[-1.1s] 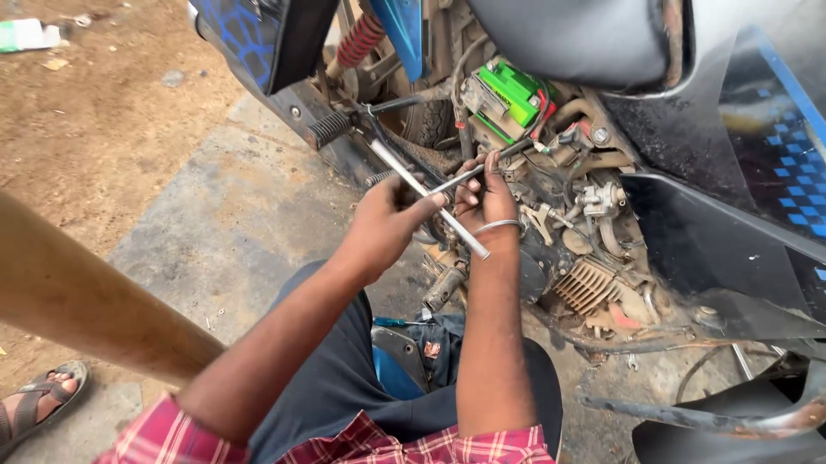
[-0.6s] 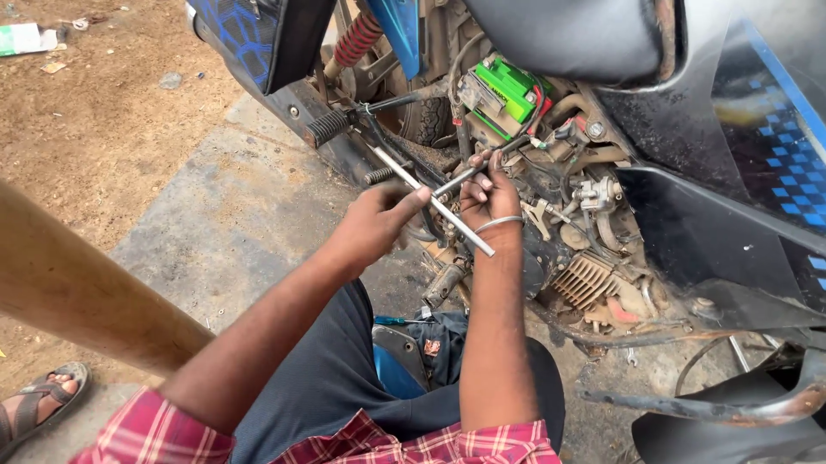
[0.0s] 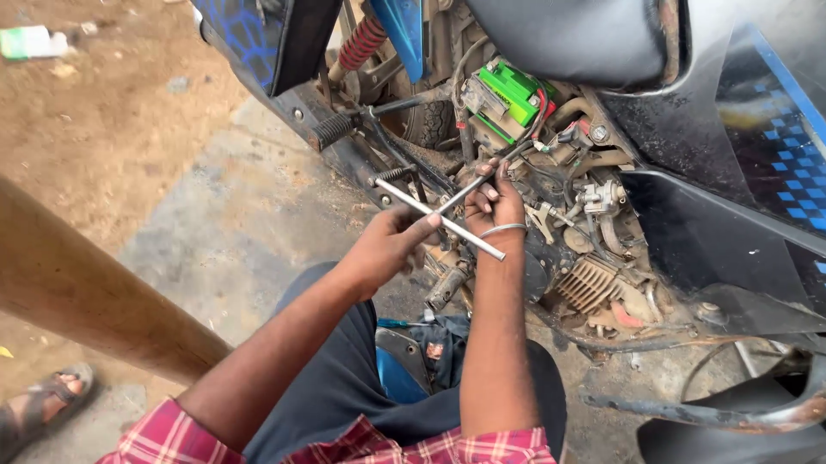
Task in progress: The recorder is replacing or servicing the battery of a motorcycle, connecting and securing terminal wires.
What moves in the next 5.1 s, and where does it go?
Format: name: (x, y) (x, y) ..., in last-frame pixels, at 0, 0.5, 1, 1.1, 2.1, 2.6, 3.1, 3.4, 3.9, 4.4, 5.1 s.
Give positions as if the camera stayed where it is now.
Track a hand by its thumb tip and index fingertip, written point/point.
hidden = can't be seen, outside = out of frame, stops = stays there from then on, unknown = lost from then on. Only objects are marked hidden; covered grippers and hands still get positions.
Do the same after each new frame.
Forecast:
metal T-handle socket wrench: (450, 205) (451, 193) (443, 197) (443, 197) (445, 196) (443, 190) (462, 193) (457, 192) (445, 200) (448, 175) (409, 233)
left hand: (425, 217)/(423, 209) (411, 210)/(411, 220) (412, 218)/(410, 218) (425, 220)/(432, 198) (419, 214)/(420, 231) (399, 219)/(420, 203) (429, 217)/(418, 197) (413, 208)/(435, 234) (442, 210)/(436, 192) (431, 182)/(438, 186) (383, 252)/(393, 261)
right hand: (508, 161)/(495, 160) (506, 155)/(493, 156) (507, 155)/(492, 158) (508, 155)/(495, 156) (512, 151)/(497, 150) (479, 173)/(465, 176) (491, 173)/(477, 167) (486, 170)/(475, 167) (503, 180)/(514, 174) (337, 206)/(362, 168) (427, 259)/(473, 202)

